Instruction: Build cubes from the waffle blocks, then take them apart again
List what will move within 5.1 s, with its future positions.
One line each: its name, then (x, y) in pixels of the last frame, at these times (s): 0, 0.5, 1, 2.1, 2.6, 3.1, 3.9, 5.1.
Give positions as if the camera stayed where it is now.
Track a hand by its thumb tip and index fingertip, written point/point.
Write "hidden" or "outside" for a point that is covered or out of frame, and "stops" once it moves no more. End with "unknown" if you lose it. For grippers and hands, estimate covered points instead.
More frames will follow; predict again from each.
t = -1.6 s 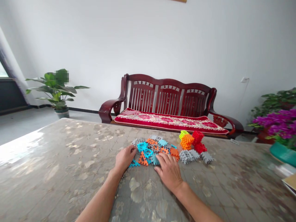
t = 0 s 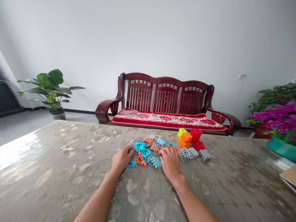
gray perforated waffle block: hidden hidden (162, 152) (174, 152) (209, 151) (206, 154) stops
right hand: (162, 156)/(160, 155) (164, 155)/(160, 149) (165, 154)/(161, 152) (172, 149)/(173, 142) (209, 153)/(215, 150) (207, 156)/(211, 150) (205, 158)/(214, 152) (191, 151)/(187, 145)

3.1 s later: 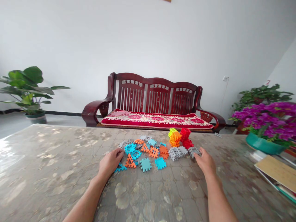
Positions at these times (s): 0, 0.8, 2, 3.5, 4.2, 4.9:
light gray perforated waffle block: (146, 138) (146, 138) (146, 138) (144, 137) (146, 137) (153, 156)
right hand: (195, 153)/(199, 148) (193, 156)/(202, 149) (180, 150)/(177, 144) (145, 139)/(146, 136) (151, 137)/(149, 138) (156, 156)/(156, 147)

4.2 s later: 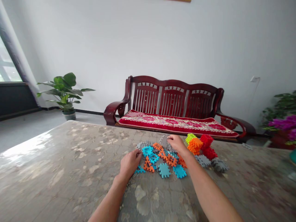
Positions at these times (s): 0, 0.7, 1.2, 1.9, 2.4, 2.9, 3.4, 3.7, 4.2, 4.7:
light gray perforated waffle block: (164, 141) (175, 163) (177, 162) (200, 161) (203, 163) stops
solid gray waffle block: hidden (164, 152) (164, 152) (164, 152) (164, 152) (164, 152) (170, 151) (175, 159) (176, 163) (194, 150)
right hand: (168, 141)/(166, 142) (174, 162)/(174, 153) (176, 165)/(174, 154) (204, 166)/(194, 150) (190, 158)/(187, 149) (166, 159)/(164, 153) (177, 151)/(172, 148) (181, 155)/(177, 151) (175, 166)/(177, 154) (192, 154)/(194, 145)

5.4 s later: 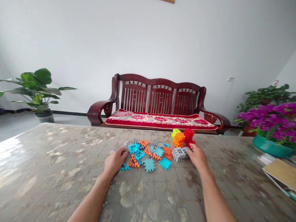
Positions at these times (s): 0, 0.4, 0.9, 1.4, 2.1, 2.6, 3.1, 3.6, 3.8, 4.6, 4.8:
right hand: (188, 149)/(189, 145) (191, 150)/(188, 145) (195, 154)/(187, 146) (194, 155)/(187, 149) (192, 152)/(188, 147) (191, 158)/(185, 151) (193, 158)/(189, 146) (191, 159)/(189, 147) (192, 157)/(190, 146) (158, 159)/(158, 148) (159, 158)/(157, 150)

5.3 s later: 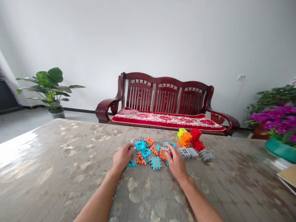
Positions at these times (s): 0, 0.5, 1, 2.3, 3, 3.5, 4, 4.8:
gray waffle block with holes: (138, 141) (138, 141) (138, 141) (138, 141) (138, 141) (141, 139) (144, 135) (155, 154)
left hand: (132, 148)/(134, 147) (133, 150)/(136, 145) (132, 149)/(134, 144) (131, 148)/(131, 144) (130, 140)/(130, 140) (141, 140)/(138, 140) (145, 134)/(142, 133) (131, 147)/(128, 144)
right hand: (168, 152)/(167, 145) (170, 155)/(163, 150) (166, 157)/(159, 157) (167, 158)/(160, 158) (168, 157)/(162, 157) (168, 157)/(162, 157) (169, 157)/(162, 156) (165, 153)/(163, 146)

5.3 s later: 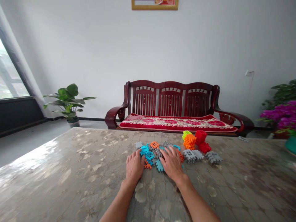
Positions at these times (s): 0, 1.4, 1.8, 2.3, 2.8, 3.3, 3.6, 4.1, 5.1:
gray waffle block with holes: hidden (164, 150) (209, 150) (216, 154) (214, 156) (213, 155) stops
gray waffle block with holes: (157, 154) (157, 154) (157, 154) (157, 154) (157, 154) (157, 154) (157, 154) (156, 157) (171, 156)
right hand: (161, 157)/(159, 150) (166, 157)/(164, 149) (207, 153)/(211, 145) (217, 158)/(221, 150) (215, 159)/(220, 152) (215, 158)/(220, 150) (210, 156)/(211, 147) (160, 162)/(159, 153) (175, 159)/(175, 152)

